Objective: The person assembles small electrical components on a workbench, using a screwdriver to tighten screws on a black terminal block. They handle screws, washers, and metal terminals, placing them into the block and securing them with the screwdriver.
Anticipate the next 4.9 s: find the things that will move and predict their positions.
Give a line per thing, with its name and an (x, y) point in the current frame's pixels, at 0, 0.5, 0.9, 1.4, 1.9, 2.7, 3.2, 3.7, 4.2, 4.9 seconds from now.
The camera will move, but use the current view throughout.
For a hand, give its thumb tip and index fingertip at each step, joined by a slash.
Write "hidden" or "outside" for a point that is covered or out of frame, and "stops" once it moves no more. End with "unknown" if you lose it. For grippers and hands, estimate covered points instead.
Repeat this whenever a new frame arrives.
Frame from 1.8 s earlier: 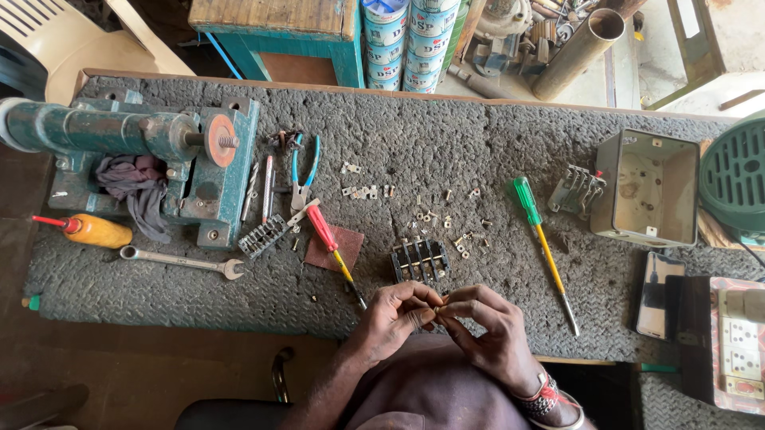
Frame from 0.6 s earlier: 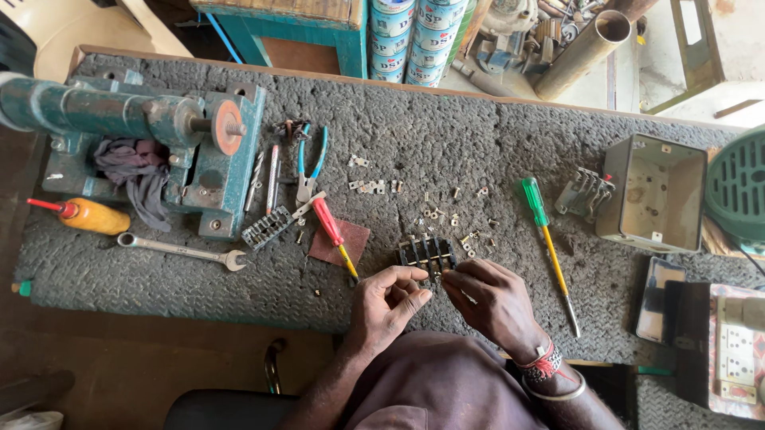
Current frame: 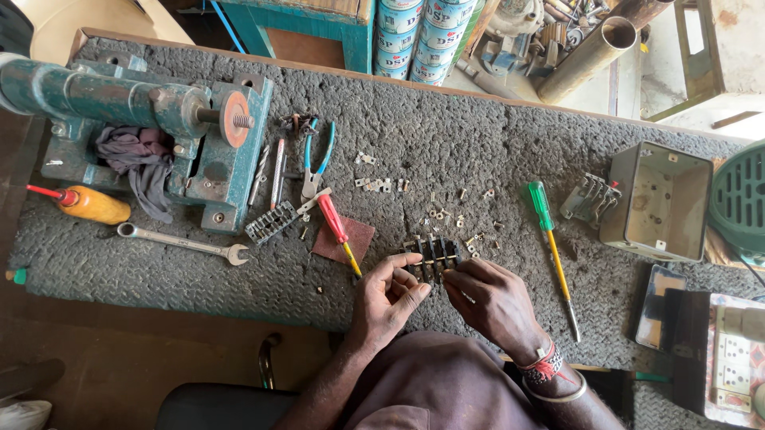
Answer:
green-handled screwdriver with yellow shaft: (555, 254) (555, 254) (555, 254) (555, 254) (555, 254) (555, 251) (561, 245) (536, 297) (539, 306) (525, 313)
left hand: (426, 287)/(419, 258) (427, 286)/(419, 258) (426, 285)/(419, 256) (428, 286)/(420, 258) (429, 287)/(422, 259) (440, 291)/(435, 262) (420, 269)/(419, 251) (460, 283)/(468, 273) (459, 283)/(463, 274) (458, 295)/(460, 276)
right hand: (448, 289)/(447, 275) (446, 288)/(444, 274) (446, 288)/(444, 275) (446, 289)/(442, 273) (448, 289)/(442, 272) (538, 257)/(559, 245) (554, 262)/(548, 264) (488, 283)/(494, 273) (494, 290)/(481, 281) (475, 298)/(482, 287)

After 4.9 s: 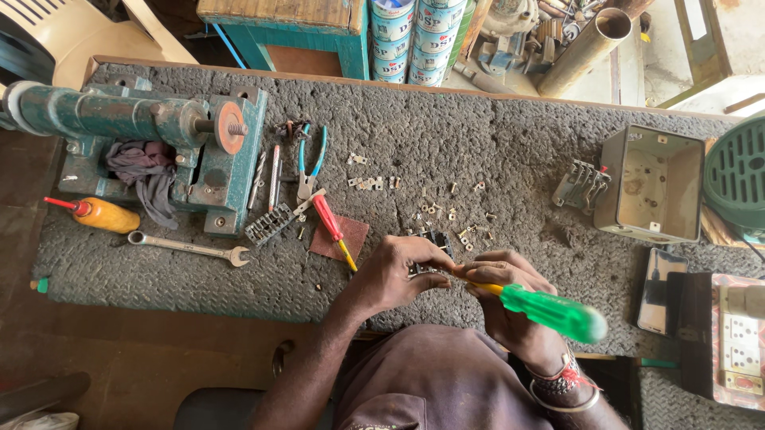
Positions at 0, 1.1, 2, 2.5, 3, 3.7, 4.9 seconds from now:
green-handled screwdriver with yellow shaft: (508, 295) (494, 260) (488, 264) (491, 267) (493, 263) (549, 235) (547, 237)
left hand: (451, 286)/(453, 267) (457, 266)/(465, 253) (456, 269)/(465, 261) (450, 263)/(461, 253) (442, 252)/(460, 247) (418, 283)/(412, 225) (441, 282)/(437, 265)
right hand: (466, 286)/(470, 275) (468, 272)/(468, 257) (459, 272)/(466, 257) (451, 281)/(463, 260) (454, 267)/(461, 254) (536, 236)/(545, 223) (448, 285)/(444, 282)

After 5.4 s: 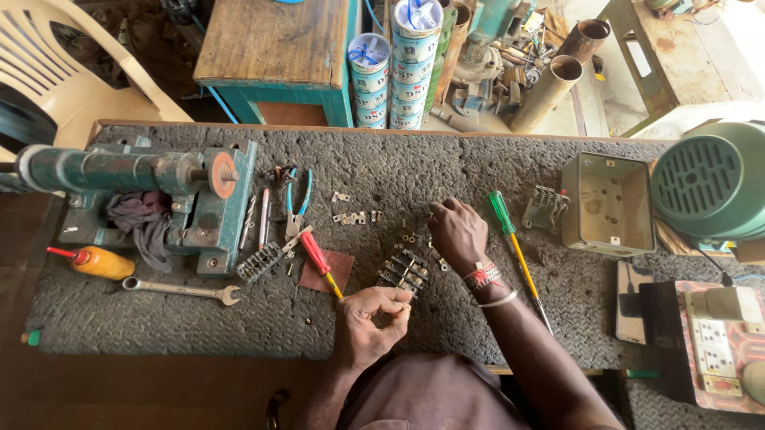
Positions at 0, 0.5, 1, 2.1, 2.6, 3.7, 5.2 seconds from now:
small metal terminal plate: (408, 305) (408, 314) (416, 316) (422, 332) (418, 340) hidden (409, 295)
small screw: hidden (432, 286) (421, 317) (425, 332) (422, 341) hidden hidden
left hand: (407, 309)/(401, 309) (408, 318)/(401, 311) (415, 319)/(415, 308) (418, 335)/(419, 325) (416, 343)/(414, 334) (424, 359)/(429, 319) (394, 304)/(389, 278)
right hand: (426, 211)/(428, 206) (435, 287)/(435, 284) (431, 328)/(427, 316) (433, 341)/(433, 332) (426, 349)/(428, 340) (442, 364)/(423, 348) (432, 306)/(419, 294)

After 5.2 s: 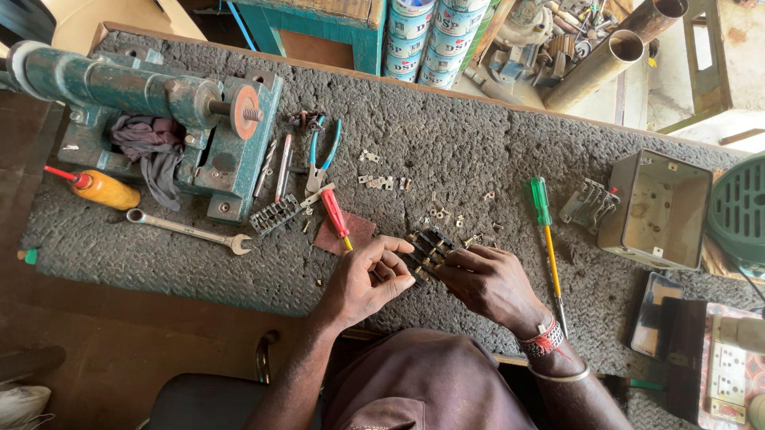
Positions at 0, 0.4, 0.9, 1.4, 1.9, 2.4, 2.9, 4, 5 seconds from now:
green-handled screwdriver with yellow shaft: (551, 252) (551, 252) (551, 252) (549, 252) (598, 285) (548, 293) (499, 290) (509, 265) (507, 271)
left hand: (410, 278)/(409, 249) (420, 281)/(416, 259) (441, 280)/(431, 266) (439, 273)/(431, 268) (435, 272)/(426, 268) (438, 278)/(426, 267) (437, 278)/(427, 268) (437, 271)/(424, 265) (464, 264)/(464, 240)
right hand: (448, 285)/(436, 271) (448, 284)/(438, 272) (487, 264)/(487, 253) (546, 270)/(561, 276) (511, 280)/(516, 270) (475, 281)/(488, 272) (442, 282)/(464, 272) (455, 277)/(454, 265) (451, 286)/(471, 258)

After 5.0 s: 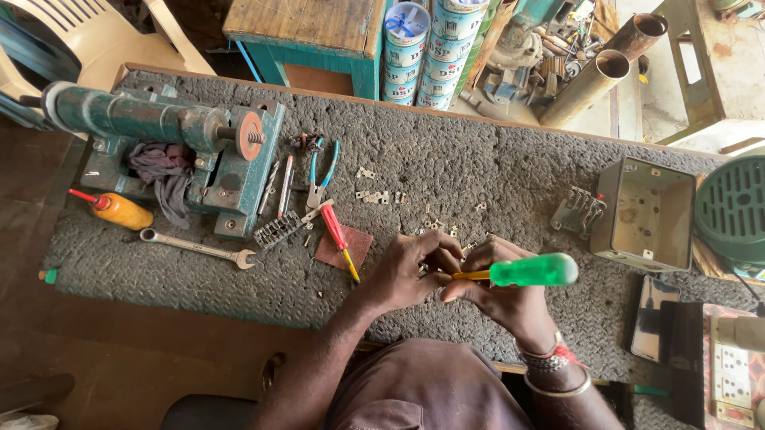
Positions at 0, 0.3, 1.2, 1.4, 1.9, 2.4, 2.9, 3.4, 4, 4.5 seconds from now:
green-handled screwdriver with yellow shaft: (495, 275) (493, 281) (494, 276) (490, 282) (535, 242) (553, 254) stops
small metal terminal with screw: hidden hidden hidden hidden (465, 252) (464, 254) (459, 254) (457, 263) (449, 271) (449, 273)
left hand: (459, 274)/(459, 250) (462, 289)/(465, 225) (451, 279)/(460, 222) (458, 290)/(464, 220) (439, 274)/(439, 218) (414, 302)/(432, 239) (445, 268)/(449, 246) (446, 267)/(450, 259) (441, 274)/(439, 266) (441, 278)/(438, 271)
right hand: (447, 295)/(465, 267) (460, 289)/(467, 275) (460, 288)/(456, 277) (449, 295)/(471, 278) (528, 245)/(535, 255) (467, 266)/(466, 247) (464, 264)/(462, 258) (465, 273)/(459, 264) (455, 279)/(453, 270) (453, 277)/(452, 267)

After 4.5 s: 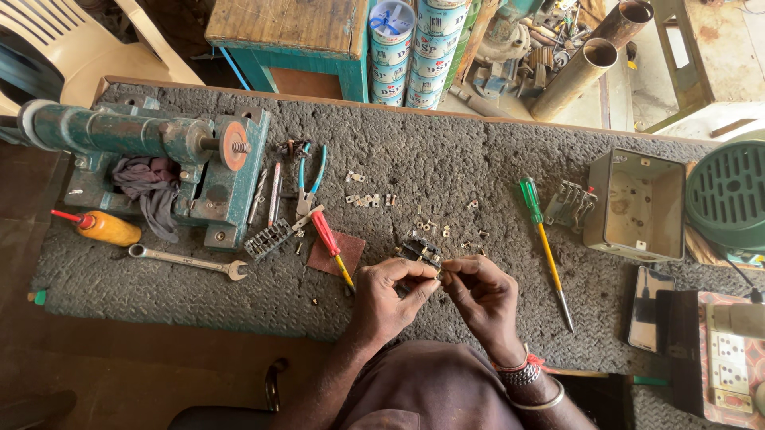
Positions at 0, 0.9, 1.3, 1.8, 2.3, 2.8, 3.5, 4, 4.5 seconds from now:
small metal terminal with screw: (440, 276) (438, 282) (445, 288) (442, 292) (438, 294) (439, 286) (443, 294) (433, 280) (443, 282)
left hand: (436, 279)/(432, 272) (437, 281)/(431, 271) (440, 289)/(435, 284) (433, 285)/(438, 279) (434, 293)/(436, 281) (425, 289)/(428, 282) (442, 294)/(435, 286) (433, 280)/(432, 275) (402, 295)/(409, 226)
right hand: (447, 277)/(446, 267) (450, 292)/(444, 283) (450, 300)/(449, 278) (440, 298)/(441, 280) (439, 304)/(443, 292) (462, 290)/(463, 277) (451, 295)/(447, 287) (436, 294)/(438, 277) (452, 289)/(450, 278)

